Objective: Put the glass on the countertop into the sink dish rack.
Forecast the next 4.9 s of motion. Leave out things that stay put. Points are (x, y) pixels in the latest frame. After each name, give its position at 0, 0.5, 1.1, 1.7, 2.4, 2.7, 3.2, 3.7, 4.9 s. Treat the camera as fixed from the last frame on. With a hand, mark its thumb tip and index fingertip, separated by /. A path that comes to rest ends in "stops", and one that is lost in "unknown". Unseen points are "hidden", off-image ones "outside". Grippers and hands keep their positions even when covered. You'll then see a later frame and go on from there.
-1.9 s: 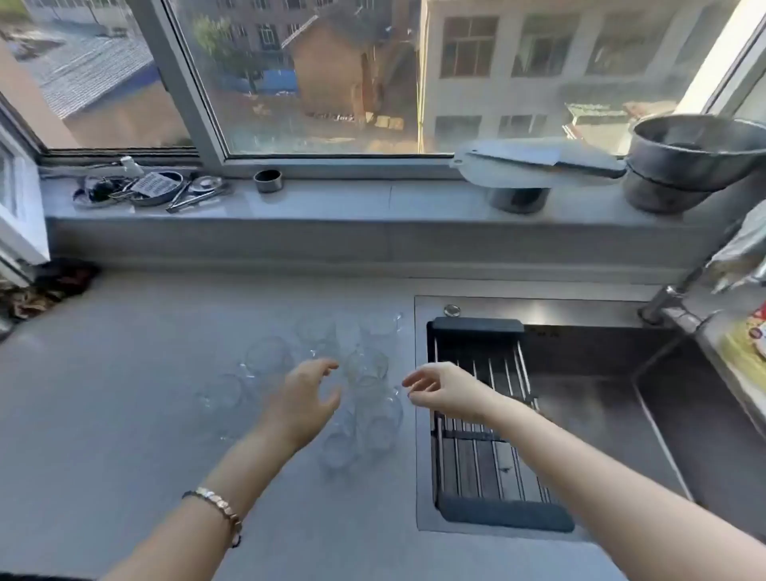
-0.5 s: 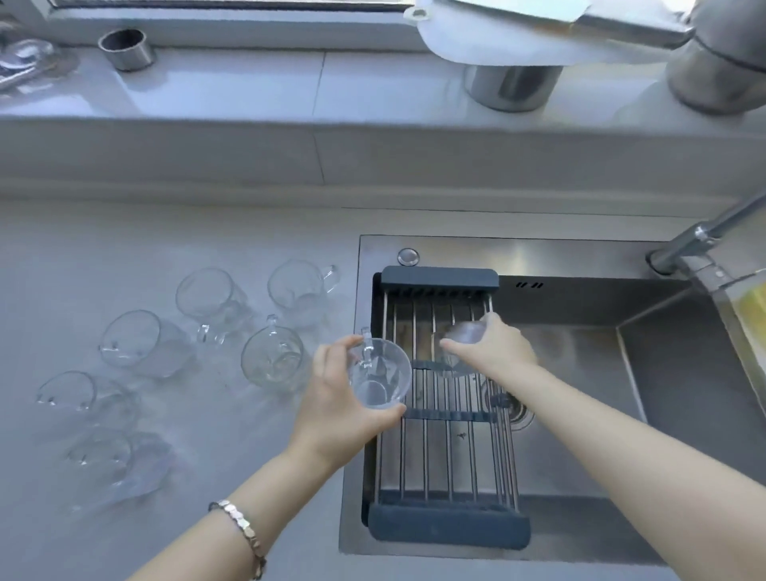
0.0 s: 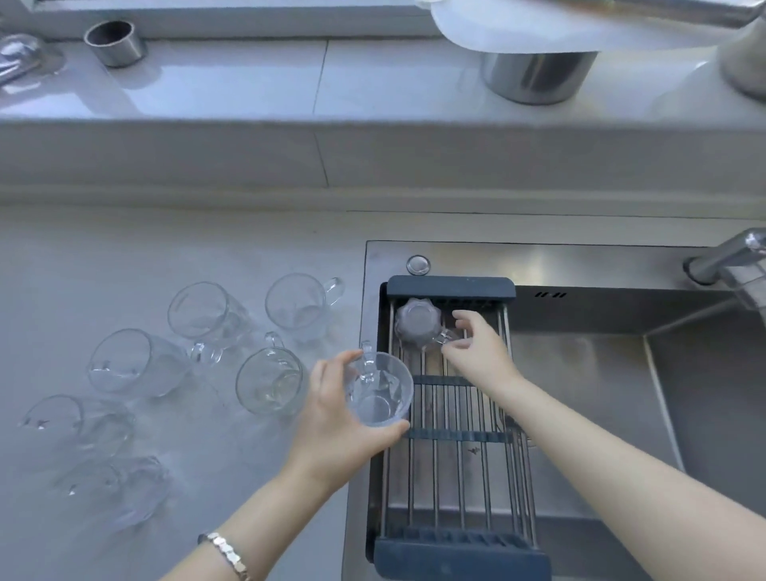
small clear glass mug: (378, 388) (500, 371) (463, 331) (468, 324) stops
clear glass mug: (299, 305) (299, 305) (299, 305) (303, 305) (461, 431) (428, 399) (420, 372) stops
greenish clear glass mug: (270, 381) (270, 381) (270, 381) (277, 379) (274, 394) (274, 394) (322, 406) (508, 421) (484, 377)
left hand: (404, 421)/(370, 351) (452, 388)/(420, 358) (375, 408)/(379, 401) (294, 408)/(254, 342) (299, 421)/(254, 370) (300, 420)/(259, 373) (352, 430)/(304, 377) (428, 411)/(418, 367) (331, 381)/(337, 336)
right hand: (441, 345)/(451, 309) (504, 410)/(505, 351) (476, 347)/(455, 308) (287, 343)/(322, 279) (444, 431)/(471, 405) (403, 394)/(440, 376) (408, 445)/(424, 374) (488, 431)/(514, 406) (424, 418)/(430, 409)

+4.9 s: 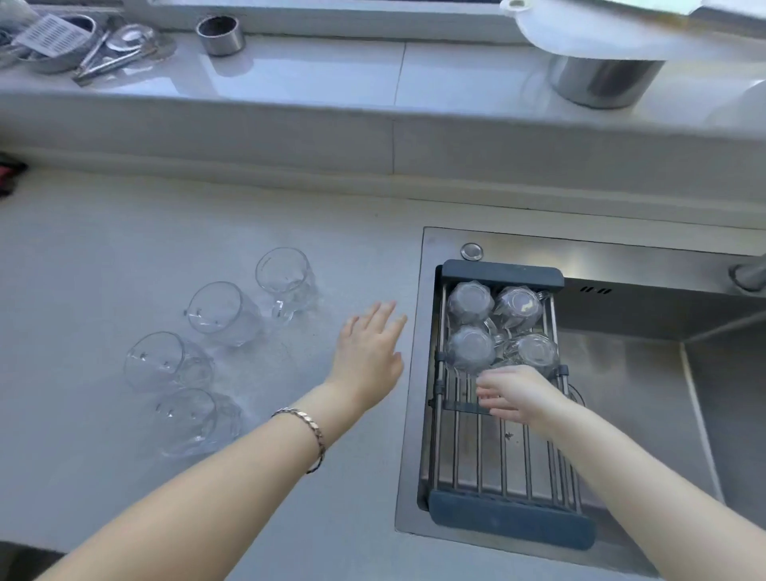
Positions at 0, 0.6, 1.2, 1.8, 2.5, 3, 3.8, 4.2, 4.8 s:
clear faceted glass mug: (286, 280) (286, 277) (453, 410) (477, 405) (490, 410) (466, 404) stops
frosted bluish glass mug: (223, 314) (221, 308) (295, 339) (382, 437) (532, 452) (531, 403) stops
clear patterned glass mug: (195, 422) (195, 422) (195, 422) (195, 422) (195, 422) (195, 422) (195, 422) (195, 422) (298, 437)
clear patterned glass mug: (166, 363) (166, 363) (166, 363) (166, 363) (166, 363) (166, 363) (166, 363) (170, 362) (190, 356)
left hand: (396, 343)/(402, 303) (240, 329)/(209, 273) (313, 368)/(291, 302) (404, 467)/(378, 383) (546, 443)/(499, 392) (447, 428)/(473, 397) (400, 419)/(406, 387) (131, 384)/(106, 343) (186, 386)/(147, 333)
right hand: (477, 384)/(479, 380) (278, 306)/(305, 252) (434, 400)/(455, 383) (469, 383)/(467, 398) (500, 500)/(540, 420) (513, 400)/(552, 389) (469, 427)/(469, 390) (209, 465)/(232, 388) (265, 459)/(304, 397)

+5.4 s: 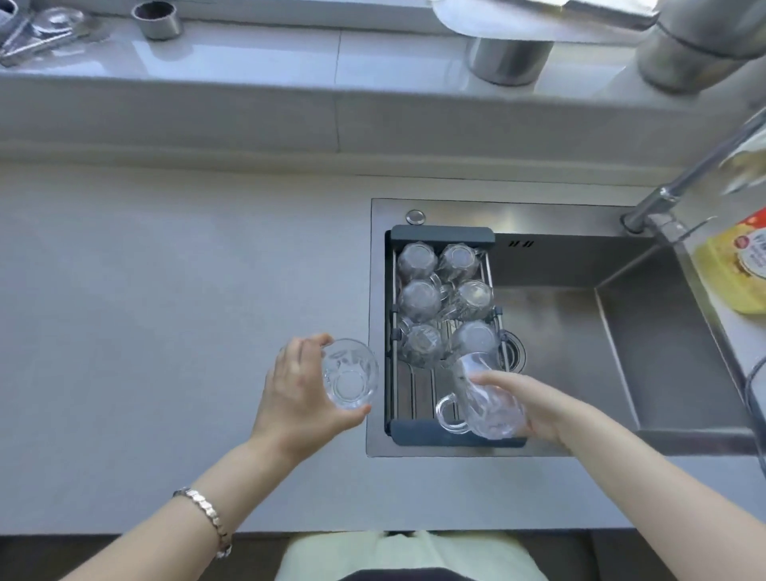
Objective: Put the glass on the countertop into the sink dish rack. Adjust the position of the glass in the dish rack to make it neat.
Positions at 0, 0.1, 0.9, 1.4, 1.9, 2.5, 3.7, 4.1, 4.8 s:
small clear glass mug: (457, 264) (457, 264) (457, 264) (457, 264) (457, 264) (457, 264) (455, 259) (462, 259) (486, 247)
clear patterned glass mug: (485, 398) (467, 397) (432, 390) (433, 390) (434, 389) stops
clear patterned glass mug: (347, 374) (358, 380) (342, 395) (474, 382) (493, 383) (480, 382) stops
left hand: (367, 405)/(331, 338) (376, 411)/(341, 345) (362, 427)/(325, 363) (484, 357)/(441, 362) (419, 404)/(447, 381) (417, 408)/(443, 380) (408, 259)/(437, 234) (409, 263)/(437, 247) (429, 253)/(413, 230)
right hand: (462, 381)/(462, 385) (445, 375)/(446, 386) (426, 365)/(438, 378) (454, 423)/(486, 347) (501, 404)/(492, 351) (482, 403)/(476, 354) (440, 271)/(462, 240) (451, 271)/(471, 245) (472, 262)/(495, 237)

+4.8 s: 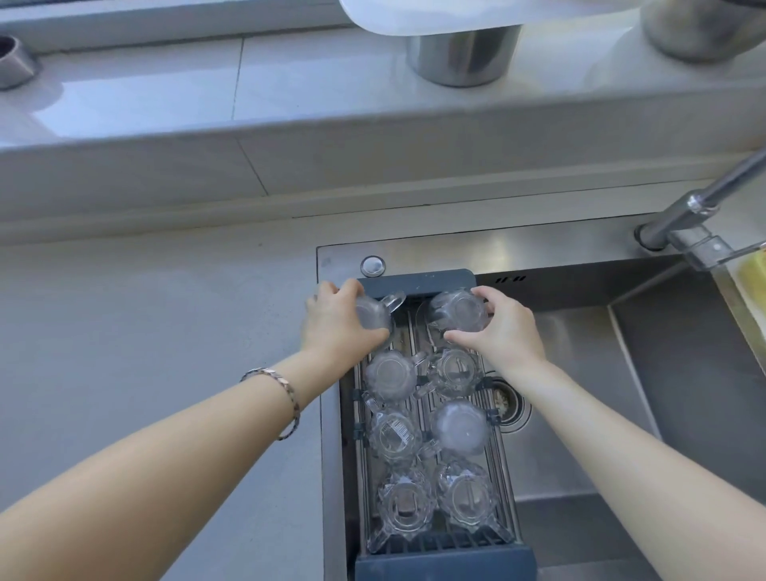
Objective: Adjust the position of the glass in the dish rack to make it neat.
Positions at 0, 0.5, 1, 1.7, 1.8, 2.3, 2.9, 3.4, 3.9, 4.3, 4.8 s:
small clear glass mug: (371, 316) (386, 323) (384, 326) stops
small clear glass mug: (458, 313) (437, 319) (433, 322) stops
greenish clear glass mug: (455, 371) (455, 371) (455, 371) (447, 370) (447, 368) (455, 368) (453, 381) (461, 368) (435, 373) (440, 374) (442, 379)
left hand: (384, 329)/(363, 296) (400, 327)/(376, 296) (387, 336)/(383, 289) (402, 389)/(412, 346) (399, 391)/(409, 348) (402, 392)/(408, 345) (452, 414)/(437, 337) (402, 403)/(403, 343) (393, 395)/(394, 340) (398, 401)/(380, 370) (427, 448)/(386, 421)
right hand: (442, 334)/(471, 289) (426, 338)/(446, 294) (426, 342)/(435, 296) (435, 391)/(444, 338) (437, 389)/(444, 340) (468, 398)/(451, 330) (496, 393)/(453, 324) (447, 387)/(461, 333) (427, 396)/(425, 343) (433, 395)/(449, 338) (431, 410)/(451, 346)

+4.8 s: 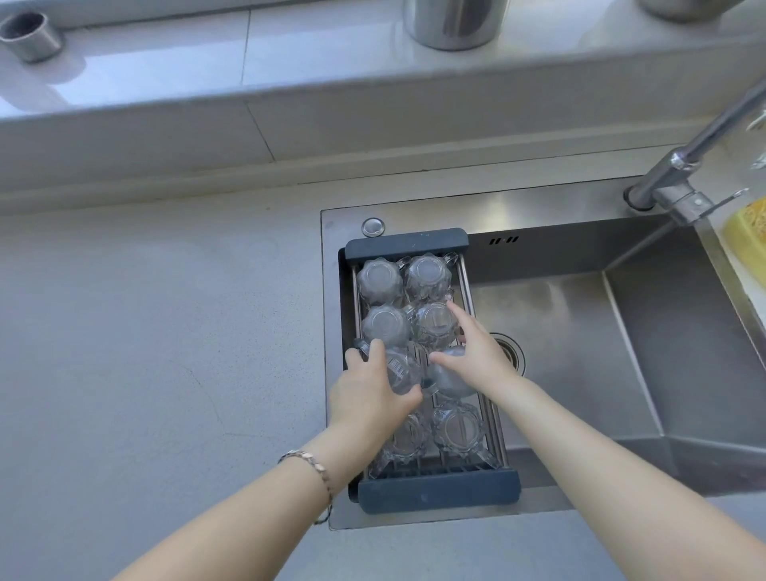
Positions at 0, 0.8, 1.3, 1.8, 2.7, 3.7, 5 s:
left hand: (420, 381)/(384, 359) (381, 387)/(409, 358) (403, 395)/(412, 342) (388, 351)/(382, 310) (384, 390)/(400, 347) stops
right hand: (426, 354)/(445, 298) (428, 356)/(445, 300) (430, 350)/(450, 302) (440, 379)/(461, 324) (472, 372)/(417, 377) (426, 387)/(460, 344) (429, 335)/(445, 292)

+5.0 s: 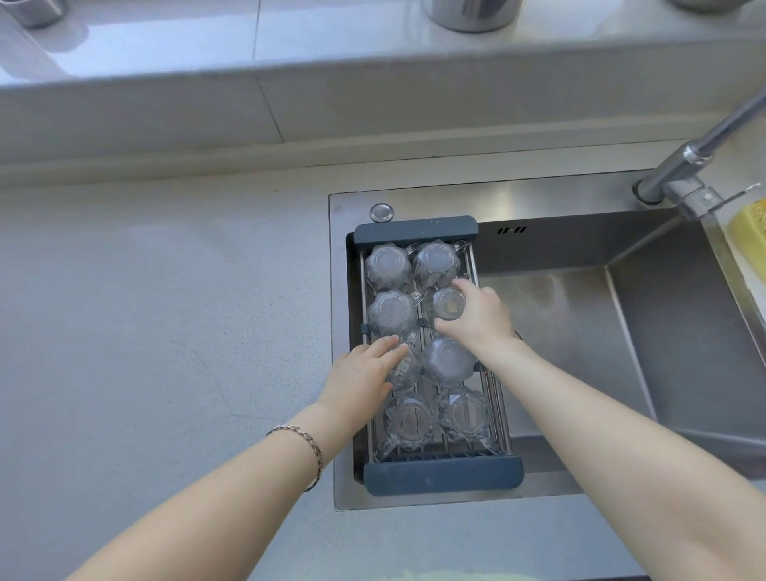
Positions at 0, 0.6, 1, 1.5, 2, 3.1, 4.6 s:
clear patterned glass mug: (409, 420) (409, 420) (409, 420) (409, 420) (414, 419) (436, 418) (401, 416)
clear patterned glass mug: (463, 413) (463, 413) (463, 413) (463, 413) (462, 416) (502, 407) (454, 417)
left hand: (389, 376)/(406, 334) (385, 375)/(406, 337) (386, 374)/(407, 334) (389, 375)/(407, 334) (401, 432)/(428, 379) (448, 441)/(440, 388) (421, 432)/(398, 386)
right hand: (436, 321)/(452, 279) (425, 320)/(446, 281) (428, 329)/(447, 280) (429, 330)/(443, 279) (441, 433)/(468, 379) (494, 436)/(498, 368) (436, 440)/(460, 388)

